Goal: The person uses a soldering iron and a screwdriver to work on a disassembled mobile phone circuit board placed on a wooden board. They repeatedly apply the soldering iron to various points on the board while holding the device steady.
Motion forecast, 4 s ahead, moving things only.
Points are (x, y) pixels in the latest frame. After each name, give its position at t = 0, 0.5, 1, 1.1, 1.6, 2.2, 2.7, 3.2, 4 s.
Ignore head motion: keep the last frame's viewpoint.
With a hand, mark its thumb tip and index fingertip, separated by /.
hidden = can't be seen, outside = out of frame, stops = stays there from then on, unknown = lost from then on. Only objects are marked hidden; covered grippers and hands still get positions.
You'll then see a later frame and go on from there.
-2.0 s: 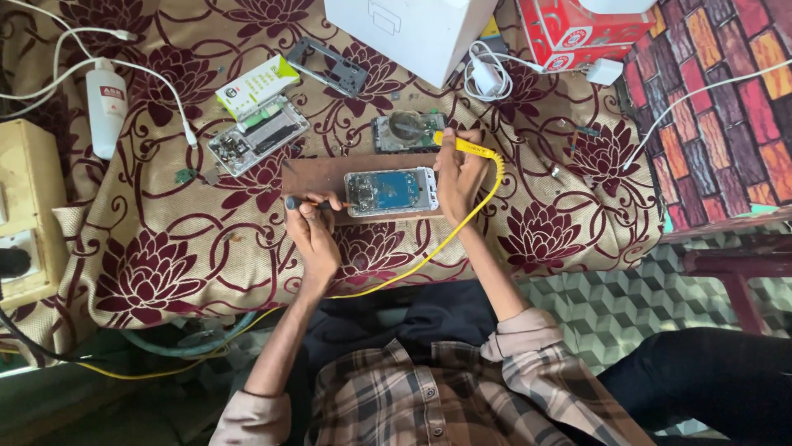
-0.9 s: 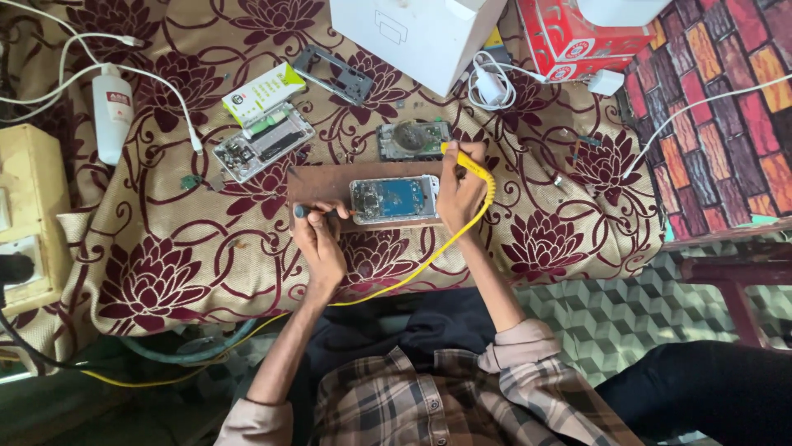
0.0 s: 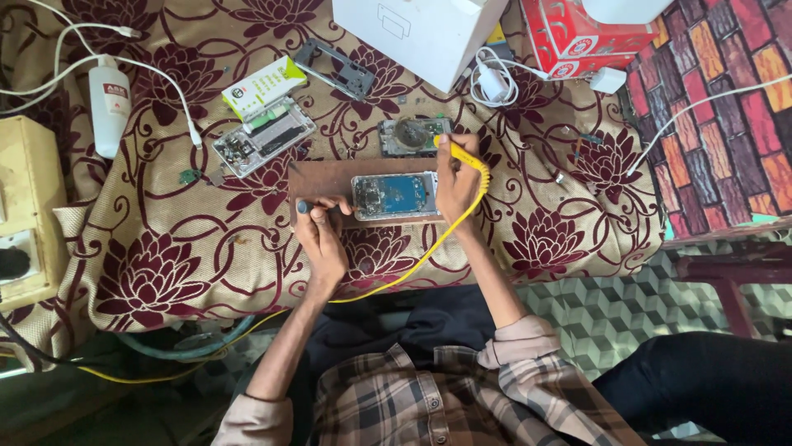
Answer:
yellow soldering iron: (449, 146) (450, 146) (450, 148) (451, 149) (467, 156) (517, 193) (499, 204) (488, 209) (482, 206)
right hand: (444, 142)/(444, 148) (445, 141)/(444, 146) (447, 144)/(445, 151) (447, 145)/(444, 151) (477, 150)/(464, 153) (540, 196)/(521, 200) (516, 197)/(504, 200) (502, 206)/(493, 206) (489, 201)/(487, 203)

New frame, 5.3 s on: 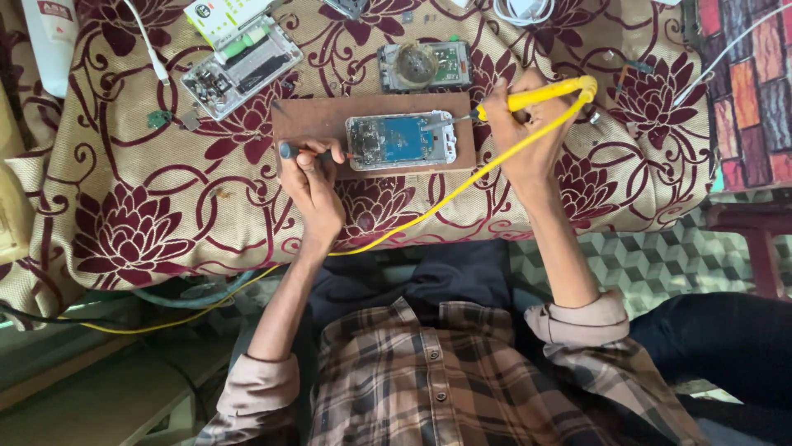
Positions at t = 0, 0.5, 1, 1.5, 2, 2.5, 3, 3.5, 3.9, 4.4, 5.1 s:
yellow soldering iron: (495, 108) (499, 104) (491, 101) (492, 94) (487, 98) (486, 101) (497, 106) (493, 100) (514, 127) (512, 136) (511, 138)
left hand: (302, 151)/(320, 151) (294, 150)/(313, 147) (296, 147)/(311, 144) (289, 145)/(305, 139) (292, 145)/(305, 137) (296, 140)/(311, 136) (302, 139)/(318, 136) (303, 140)/(319, 138) (303, 144)/(319, 142) stops
right hand: (494, 85)/(510, 111) (486, 82)/(501, 112) (471, 83)/(486, 106) (475, 79)/(491, 100) (470, 82)/(491, 107) (467, 84)/(488, 109) (494, 80)/(510, 113) (488, 83)/(498, 109) (543, 109)/(529, 115) (537, 124)/(529, 129) (531, 126)/(525, 137)

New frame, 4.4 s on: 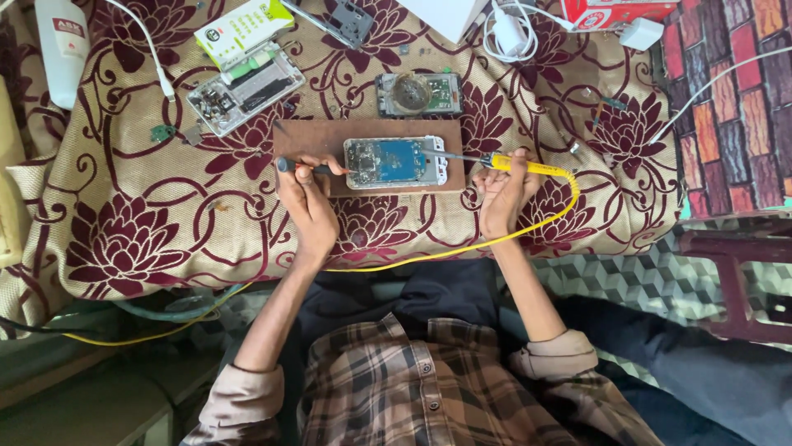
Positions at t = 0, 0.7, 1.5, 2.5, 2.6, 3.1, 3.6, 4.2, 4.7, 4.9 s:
yellow soldering iron: (499, 162) (497, 164) (493, 145) (505, 143) (503, 149) (493, 146) (498, 148) (448, 182) stops
right hand: (522, 152)/(514, 156) (516, 154)/(511, 164) (503, 131)/(506, 148) (517, 129)/(511, 134) (520, 134)/(512, 140) (514, 145)/(489, 144) (526, 145)/(500, 150) (462, 181)/(456, 176) (460, 187)/(454, 174) (459, 181)/(453, 170)

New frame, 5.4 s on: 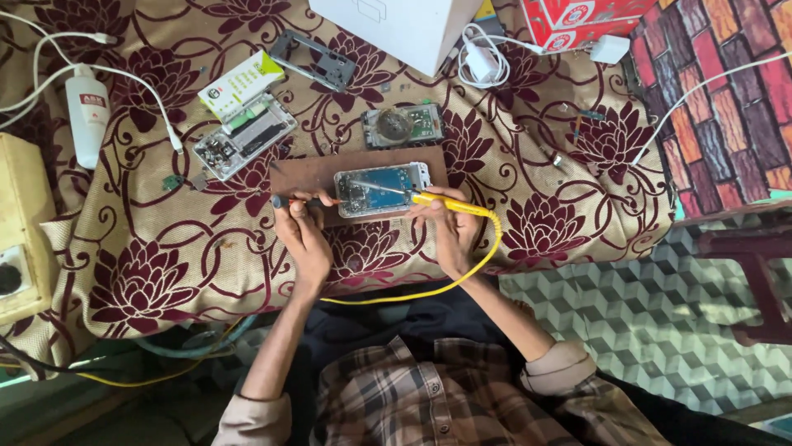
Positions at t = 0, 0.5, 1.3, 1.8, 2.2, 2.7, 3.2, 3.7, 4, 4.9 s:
yellow soldering iron: (423, 198) (430, 197) (429, 197) (427, 198) (427, 200) (429, 196) (428, 196) (435, 193) (451, 192) (445, 195)
right hand: (437, 201)/(431, 191) (443, 199)/(435, 189) (442, 199)/(435, 190) (440, 198)/(432, 191) (442, 200)/(434, 197) (444, 197)/(437, 190) (443, 196)/(435, 190) (453, 192)/(436, 194) (471, 191)/(447, 207) (463, 194)/(448, 189)

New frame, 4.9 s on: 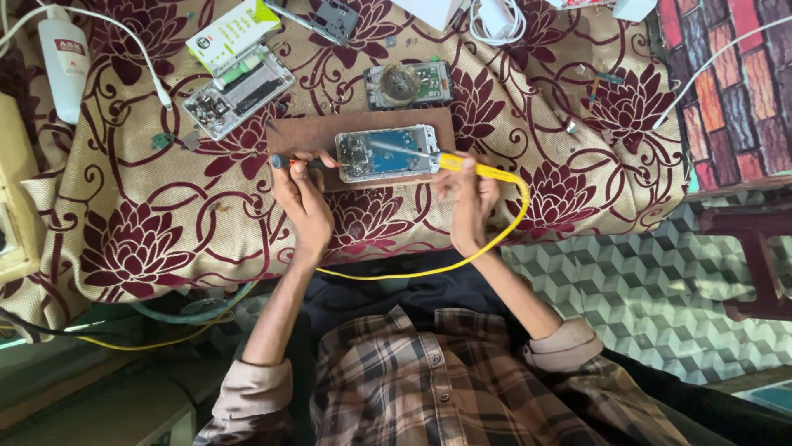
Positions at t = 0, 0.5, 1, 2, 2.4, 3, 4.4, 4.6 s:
yellow soldering iron: (450, 161) (469, 107) (449, 103) (453, 109) (451, 105) (450, 97) (445, 87) (442, 91)
right hand: (470, 159)/(454, 155) (478, 109)/(476, 102) (455, 103)/(450, 97) (462, 107)/(457, 110) (460, 102)/(455, 108) (456, 97)/(453, 88) (447, 85)/(444, 82) (447, 89)/(444, 86)

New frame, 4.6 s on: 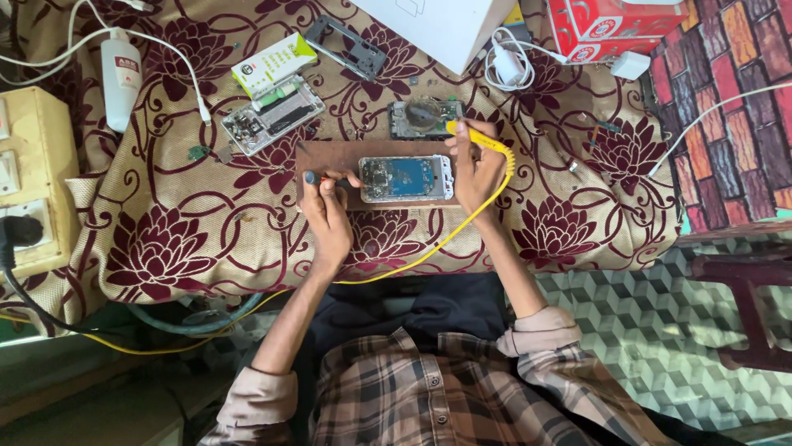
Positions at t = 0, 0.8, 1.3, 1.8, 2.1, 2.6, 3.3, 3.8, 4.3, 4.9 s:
yellow soldering iron: (458, 129) (511, 160) (506, 201) (502, 199) (498, 202) (500, 195) (483, 137) (486, 146) (492, 151) (501, 154)
right hand: (463, 127)/(459, 125) (540, 159)/(514, 162) (530, 194)/(514, 197) (524, 199)/(509, 193) (520, 199)/(505, 197) (516, 187)/(508, 194) (484, 121)/(494, 140) (490, 131)/(507, 154) (496, 138)/(510, 159) (504, 133)/(508, 160)

